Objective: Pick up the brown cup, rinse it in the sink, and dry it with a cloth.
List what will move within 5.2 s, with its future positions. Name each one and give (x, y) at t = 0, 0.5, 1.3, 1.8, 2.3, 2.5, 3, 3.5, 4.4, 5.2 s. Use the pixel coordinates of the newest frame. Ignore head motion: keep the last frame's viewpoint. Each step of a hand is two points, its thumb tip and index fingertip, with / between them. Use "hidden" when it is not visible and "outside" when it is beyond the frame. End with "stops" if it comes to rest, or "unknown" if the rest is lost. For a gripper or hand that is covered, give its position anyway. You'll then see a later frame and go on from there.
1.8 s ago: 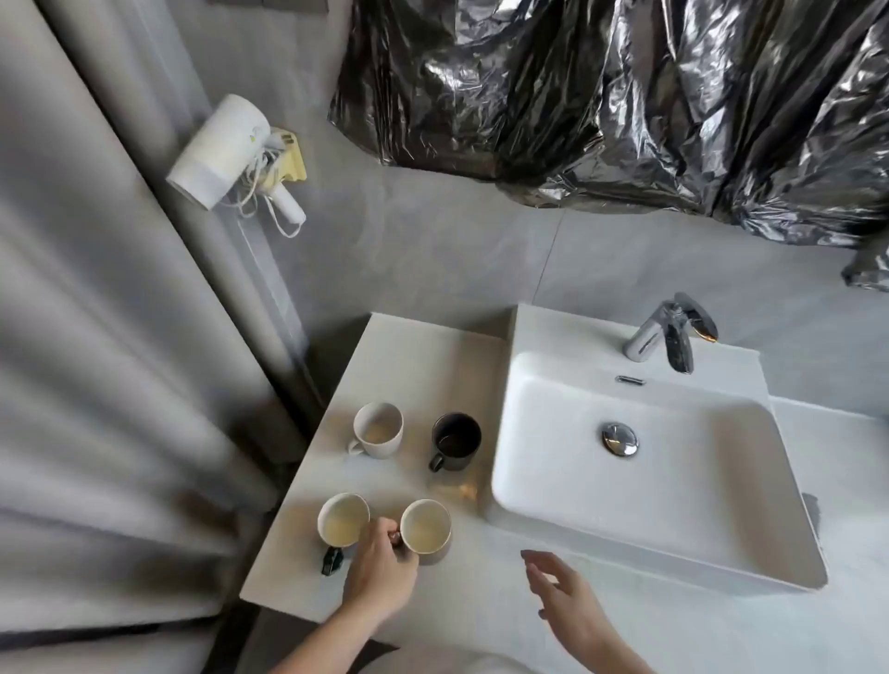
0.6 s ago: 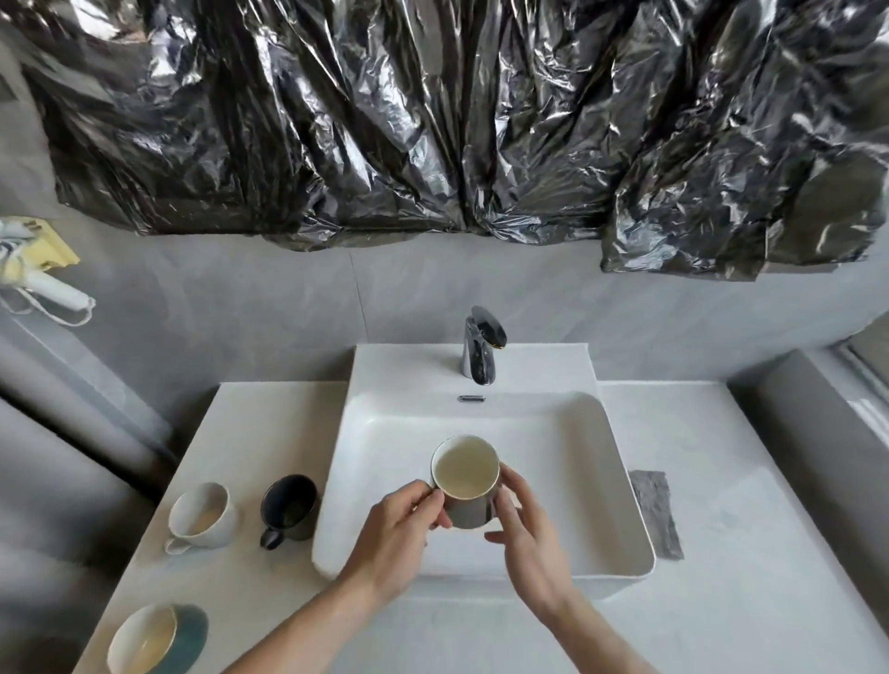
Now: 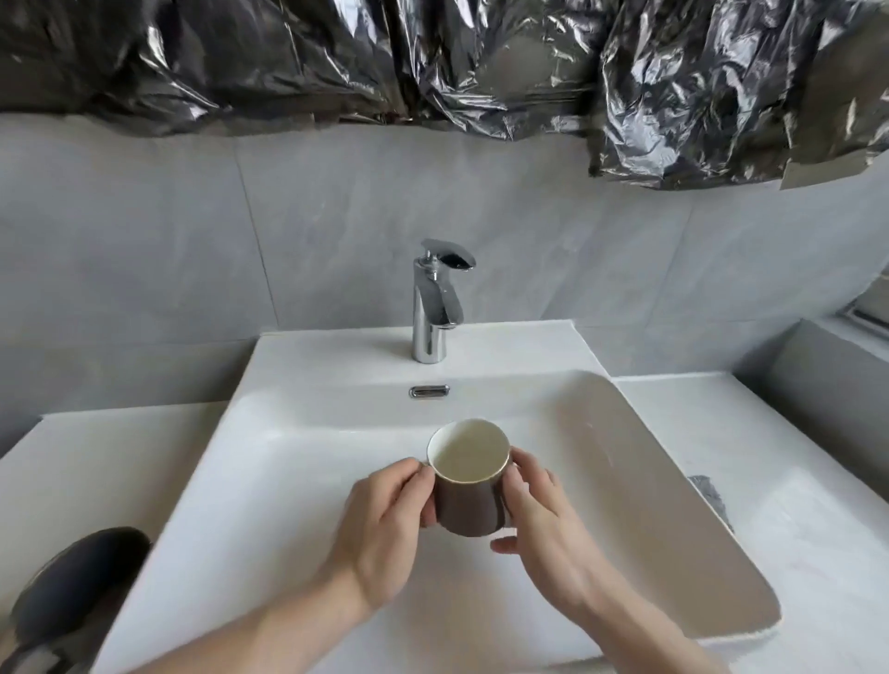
brown mug with cream interior: (469, 477) (457, 490) (437, 426) (432, 408) (440, 410) (437, 410) (440, 404) (448, 410) (437, 425) (442, 423)
left hand: (427, 468)/(421, 515) (413, 457)/(401, 512) (393, 395)/(396, 432) (385, 392)/(383, 421) (394, 391)/(389, 422) (391, 387)/(385, 421) (395, 384)/(389, 419) (403, 394)/(396, 431) (394, 389)/(373, 429) (394, 381)/(386, 429)
right hand: (509, 460)/(491, 443) (489, 475)/(483, 466) (484, 293)/(487, 274) (464, 253)/(459, 246) (461, 238)/(458, 234) (470, 249)/(474, 232) (453, 454)/(463, 376) (437, 451)/(459, 379) (419, 462)/(442, 398) (420, 463)/(445, 397)

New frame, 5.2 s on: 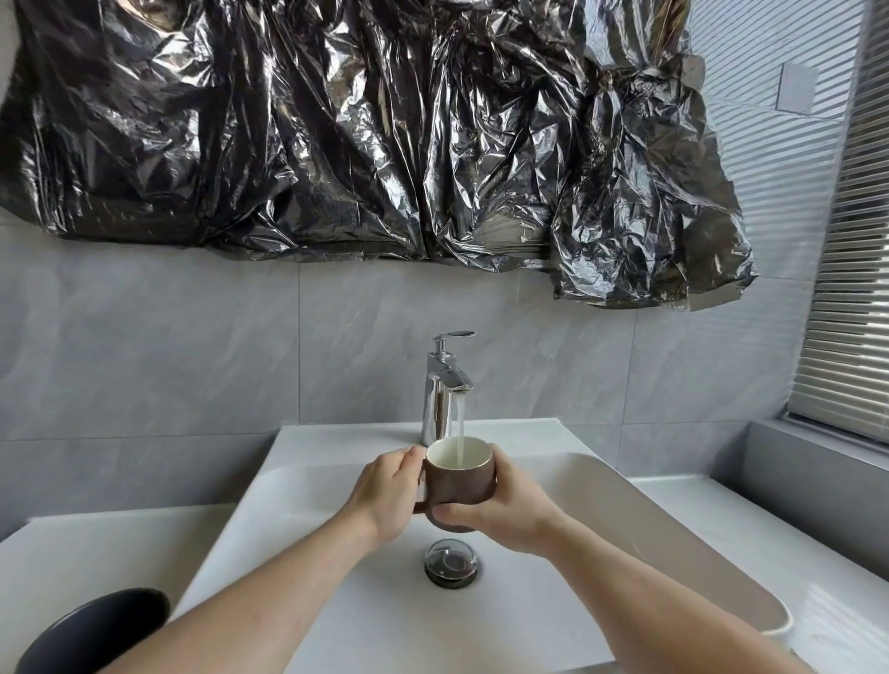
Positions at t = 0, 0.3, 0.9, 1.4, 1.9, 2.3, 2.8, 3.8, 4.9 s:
brown mug with cream interior: (458, 479) (466, 469) (469, 465) (473, 465) (456, 480) (454, 479) (451, 479) (464, 468) (452, 471)
left hand: (415, 442)/(410, 482) (427, 455)/(417, 491) (441, 461)/(449, 482) (435, 466)/(450, 475) (433, 471)/(415, 511) (426, 450)/(402, 492) (410, 454)/(396, 497) (436, 472)/(429, 484) (435, 446)/(412, 477)
right hand: (440, 517)/(459, 461) (453, 512)/(473, 453) (462, 509)/(479, 440) (463, 512)/(483, 446) (448, 527)/(456, 463) (434, 527)/(450, 457) (441, 532)/(457, 461) (454, 510)/(479, 454) (460, 458)/(463, 480)

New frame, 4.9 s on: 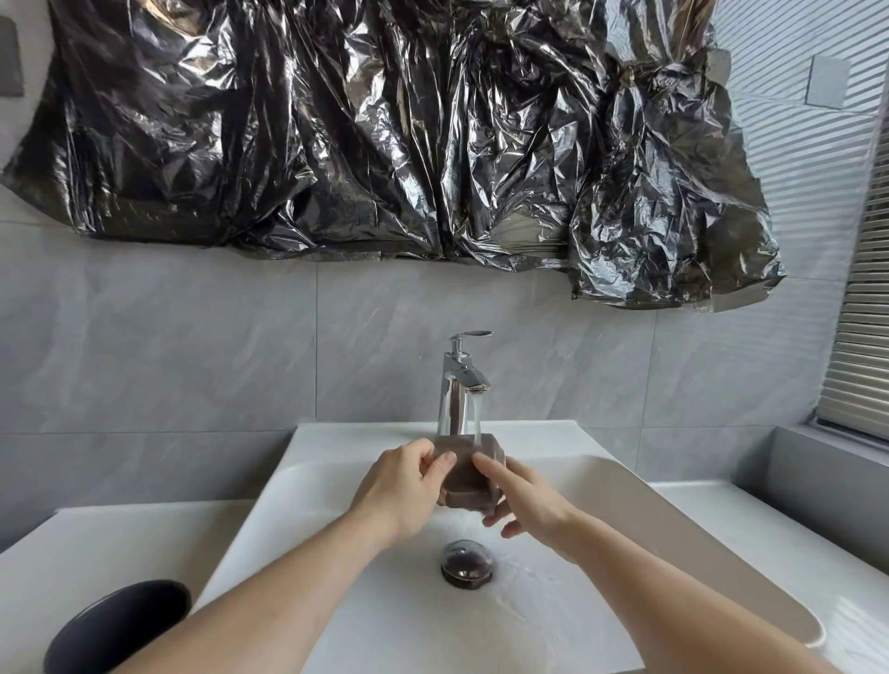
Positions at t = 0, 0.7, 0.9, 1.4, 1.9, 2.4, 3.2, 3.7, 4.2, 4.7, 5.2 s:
brown mug with cream interior: (468, 471) (479, 466) (490, 467) (482, 470) (476, 456) (474, 459) (489, 448) (479, 466) (486, 477) (485, 480) (481, 470)
left hand: (451, 446)/(428, 476) (443, 442)/(448, 443) (459, 465)/(466, 437) (455, 457)/(468, 450) (448, 437)/(447, 461) (454, 429)/(449, 444) (472, 413)/(469, 428) (473, 457)/(458, 422) (487, 471)/(470, 420) (478, 468)/(470, 437) (443, 454)/(456, 454)
right hand: (476, 458)/(479, 481) (473, 459)/(491, 478) (498, 439)/(496, 488) (504, 435)/(494, 503) (476, 469)/(504, 451) (477, 506)/(495, 431) (487, 491)/(501, 417) (476, 492)/(477, 442) (484, 529)/(502, 454) (491, 529)/(499, 446) (469, 515)/(488, 421)

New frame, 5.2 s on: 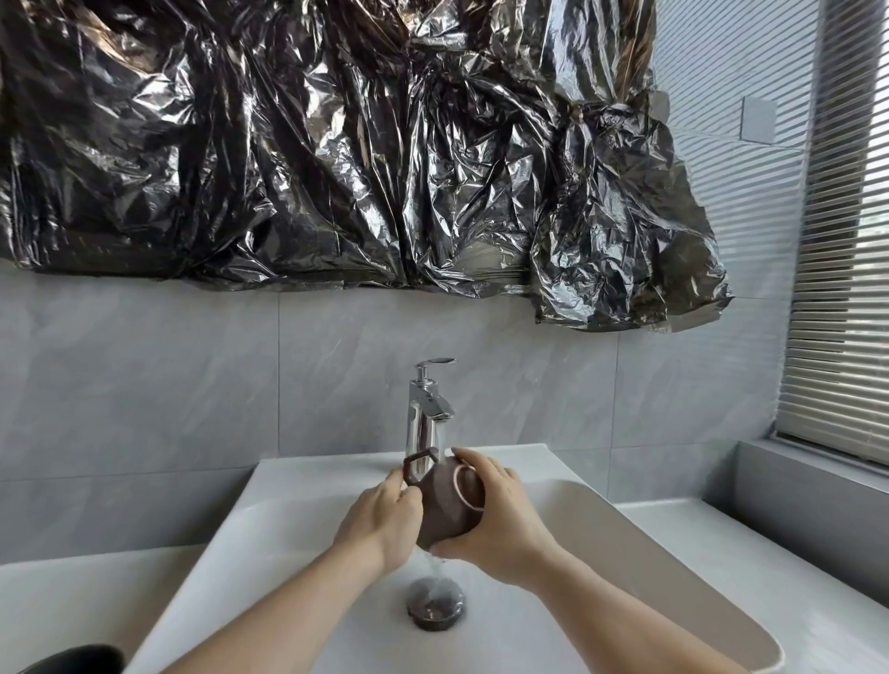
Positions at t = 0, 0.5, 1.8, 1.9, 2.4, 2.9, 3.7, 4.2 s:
left hand: (407, 487)/(422, 486) (394, 489)/(408, 526) (430, 491)/(434, 449) (430, 490)/(432, 459) (437, 473)/(438, 505) (409, 461)/(414, 497) (411, 468)/(415, 492) (411, 453)/(407, 500)
right hand: (435, 550)/(453, 450) (415, 521)/(436, 463) (459, 470)/(470, 496) (461, 472)/(475, 497) (430, 513)/(441, 537) (456, 490)/(464, 490) (472, 462)/(471, 421) (450, 388)/(441, 365)

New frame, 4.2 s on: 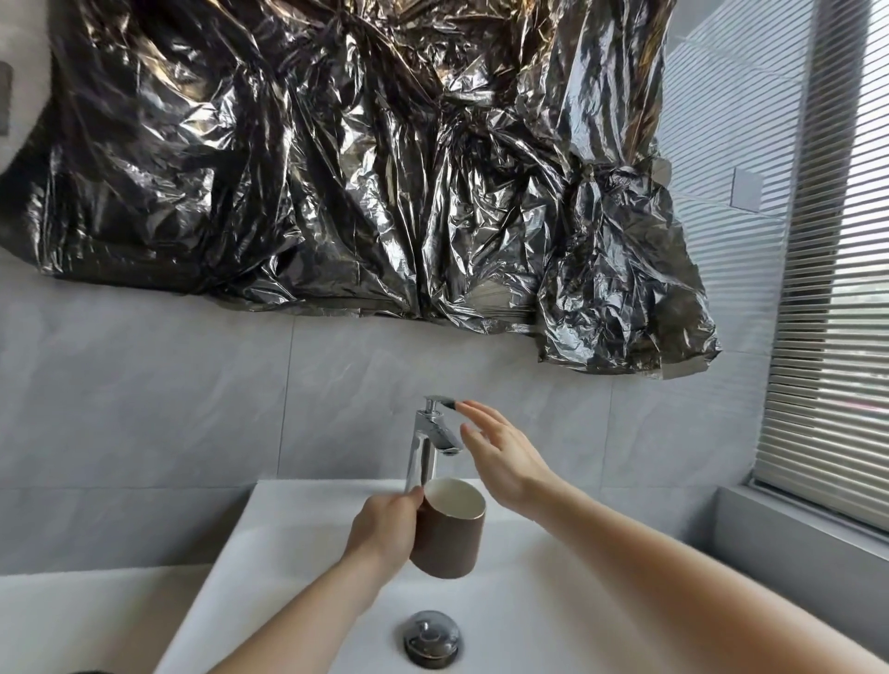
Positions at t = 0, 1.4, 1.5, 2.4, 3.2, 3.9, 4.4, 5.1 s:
brown mug with cream interior: (449, 528) (495, 569) (497, 567) (466, 593) outside outside outside outside
left hand: (423, 486)/(415, 532) (488, 592)/(476, 600) (486, 598)/(477, 601) (415, 506)/(402, 587) outside outside unknown
right hand: (464, 424)/(454, 399) outside/(666, 632) outside/(660, 649) (812, 667)/(771, 637) outside outside outside outside

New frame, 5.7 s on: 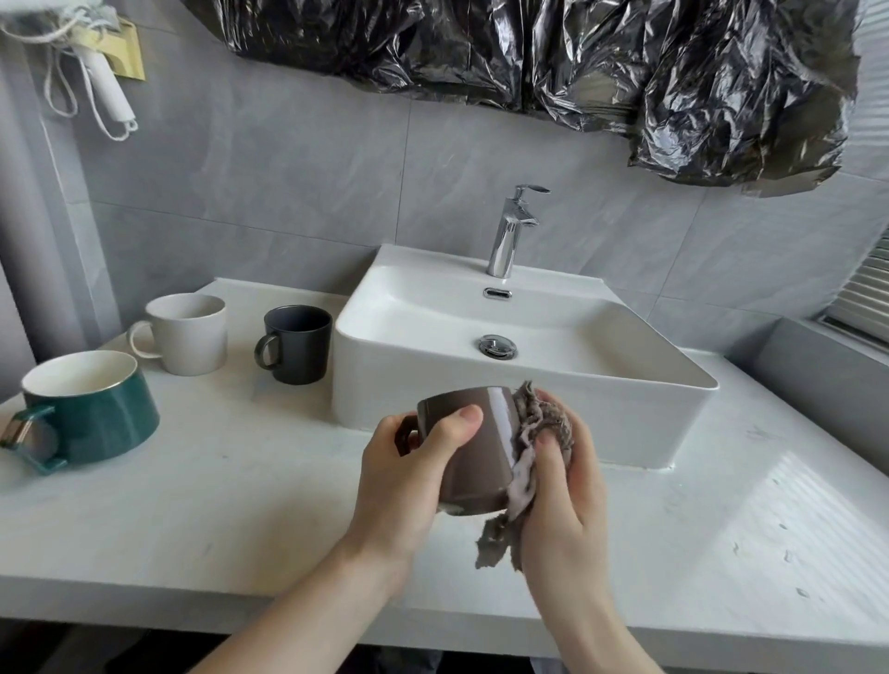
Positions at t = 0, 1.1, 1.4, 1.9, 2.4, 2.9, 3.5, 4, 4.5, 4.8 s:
brown mug with cream interior: (472, 450) (476, 451) (457, 453) (465, 445) (454, 418) (461, 421) (460, 418) (458, 425) (474, 469) (509, 481)
gray cloth: (528, 470) (529, 478) (496, 457) (524, 454) (480, 467) (522, 435) (511, 470) (537, 477) (548, 440) (568, 446)
left hand: (479, 419)/(458, 422) (482, 424)/(483, 411) (462, 405)/(482, 443) (456, 397)/(487, 406) (441, 380)/(494, 395) (462, 380)/(504, 412) (430, 372)/(513, 395) (430, 380)/(491, 394) (492, 456)/(490, 429) (540, 556)/(507, 416)
right hand: (541, 435)/(522, 400) (551, 438)/(550, 406) (514, 429)/(503, 382) (531, 425)/(522, 380) (488, 471)/(480, 401) (538, 401)/(523, 352) (528, 484)/(531, 416) (553, 456)/(547, 401) (547, 415)/(526, 382) (549, 432)/(525, 414)

